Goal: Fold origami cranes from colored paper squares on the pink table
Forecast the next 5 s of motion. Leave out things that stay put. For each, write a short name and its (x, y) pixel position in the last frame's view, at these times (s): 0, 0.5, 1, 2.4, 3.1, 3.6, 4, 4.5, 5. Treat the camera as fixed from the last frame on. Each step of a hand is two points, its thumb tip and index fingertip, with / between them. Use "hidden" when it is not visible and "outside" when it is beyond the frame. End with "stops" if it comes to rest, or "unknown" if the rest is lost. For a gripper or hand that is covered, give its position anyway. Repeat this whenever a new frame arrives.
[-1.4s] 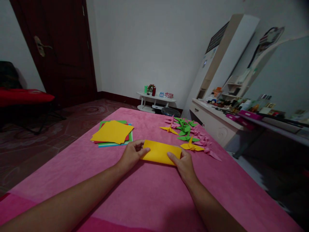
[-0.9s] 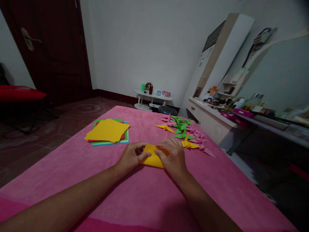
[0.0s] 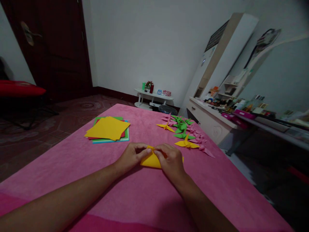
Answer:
folded yellow paper sheet: (154, 160) (153, 162) (152, 164) (153, 166) (158, 143) (161, 144) stops
left hand: (152, 151)/(152, 155) (149, 148)/(145, 158) (147, 152)/(141, 159) (150, 154)/(151, 162) (146, 144)/(146, 144) (147, 145)/(146, 144) (147, 145)/(146, 147) stops
right hand: (157, 151)/(154, 151) (155, 151)/(153, 153) (153, 154)/(153, 155) (154, 153)/(155, 155) (170, 143)/(171, 143) (176, 141)/(175, 140) (176, 140)/(178, 142) (177, 140)/(181, 143) (178, 138)/(178, 138)

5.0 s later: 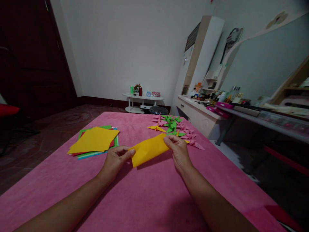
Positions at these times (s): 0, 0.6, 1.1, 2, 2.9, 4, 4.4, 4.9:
folded yellow paper sheet: (150, 150) (151, 150) (148, 156) (147, 164) (148, 163) (149, 162) (153, 163) (145, 165)
left hand: (136, 151)/(135, 153) (136, 151)/(135, 153) (135, 152)/(130, 158) (136, 160)/(147, 152) unknown
right hand: (164, 138)/(165, 139) (166, 138)/(168, 141) (163, 146)/(168, 140) (161, 157)/(160, 153) (160, 157)/(160, 155) (110, 178)/(126, 150) (120, 185)/(133, 154) (154, 170)/(152, 152)

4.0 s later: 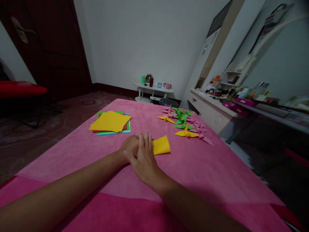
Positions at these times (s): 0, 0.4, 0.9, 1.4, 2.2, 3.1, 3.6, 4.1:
folded yellow paper sheet: (159, 146) (162, 148) (154, 148) (159, 122) (150, 122) (154, 120) (160, 114) (135, 120)
right hand: (125, 153)/(139, 132) (133, 160)/(144, 137) (162, 154)/(161, 139) (165, 127)/(164, 126) (148, 128)/(149, 136) (163, 125)/(160, 130) (169, 124)/(166, 127) (152, 127)/(150, 136)

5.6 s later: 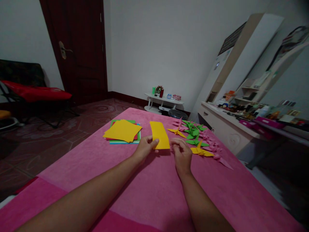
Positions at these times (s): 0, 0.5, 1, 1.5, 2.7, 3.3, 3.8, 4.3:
folded yellow paper sheet: (160, 135) (168, 141) (166, 142) (166, 145) (168, 147) (168, 149) (170, 147) (165, 153)
left hand: (162, 140)/(162, 140) (160, 144)/(160, 142) (157, 141)/(157, 136) (156, 141)/(158, 136) (164, 141)/(164, 144) (165, 142)/(166, 144) (161, 141)/(160, 144) (156, 145)/(155, 144)
right hand: (175, 143)/(172, 141) (178, 141)/(178, 139) (181, 140)/(183, 134) (181, 141)/(179, 139) (175, 139)/(174, 140) (177, 138)/(178, 141) (186, 137)/(188, 140) (177, 144)/(181, 146)

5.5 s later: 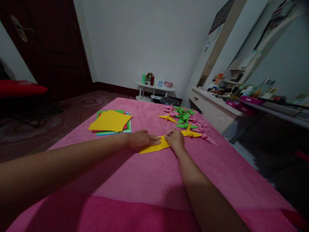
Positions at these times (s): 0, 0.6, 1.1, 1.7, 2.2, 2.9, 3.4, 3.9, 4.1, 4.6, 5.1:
folded yellow paper sheet: (156, 146) (155, 144) (161, 142) (150, 147) (154, 140) (156, 142) (153, 145) (151, 141) (152, 144) (150, 144) (157, 144)
left hand: (146, 146)/(163, 145) (146, 146)/(148, 145) (145, 149)/(147, 143) (145, 155)/(149, 143) (164, 166)/(160, 146) (152, 180)/(153, 156) (149, 177)/(146, 155) (173, 182)/(167, 149) (157, 184)/(155, 152) (153, 181)/(152, 153) (163, 167)/(159, 140)
right hand: (167, 136)/(167, 136) (167, 137)/(166, 136) (139, 132)/(144, 122) (146, 134)/(149, 125) (158, 139)/(161, 129) (139, 149)/(144, 134) (161, 159)/(165, 141) (165, 155)/(166, 141) (164, 154)/(165, 141) (145, 152)/(150, 138) (155, 152)/(154, 136)

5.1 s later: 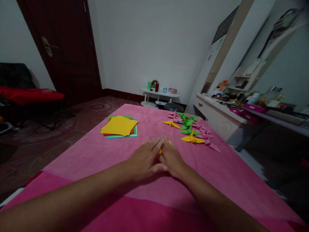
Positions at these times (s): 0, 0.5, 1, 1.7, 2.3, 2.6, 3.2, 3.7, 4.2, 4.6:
folded yellow paper sheet: (161, 150) (158, 149) (156, 145) (157, 149) (159, 148) (159, 145) (151, 132) (153, 142) stops
left hand: (166, 170)/(163, 145) (158, 181)/(159, 153) (161, 170)/(160, 148) (149, 149)/(147, 138) (153, 157)/(150, 141) (149, 145)/(150, 137) (147, 137)/(147, 139) (158, 153)/(155, 154) (151, 142)/(153, 145) (151, 143)/(154, 145)
right hand: (159, 157)/(159, 141) (157, 164)/(160, 147) (161, 155)/(161, 143) (163, 150)/(166, 137) (168, 144)/(170, 145) (169, 140)/(170, 139) (167, 133)/(167, 137) (158, 141)/(158, 139) (156, 143)/(156, 138) (156, 143)/(156, 138)

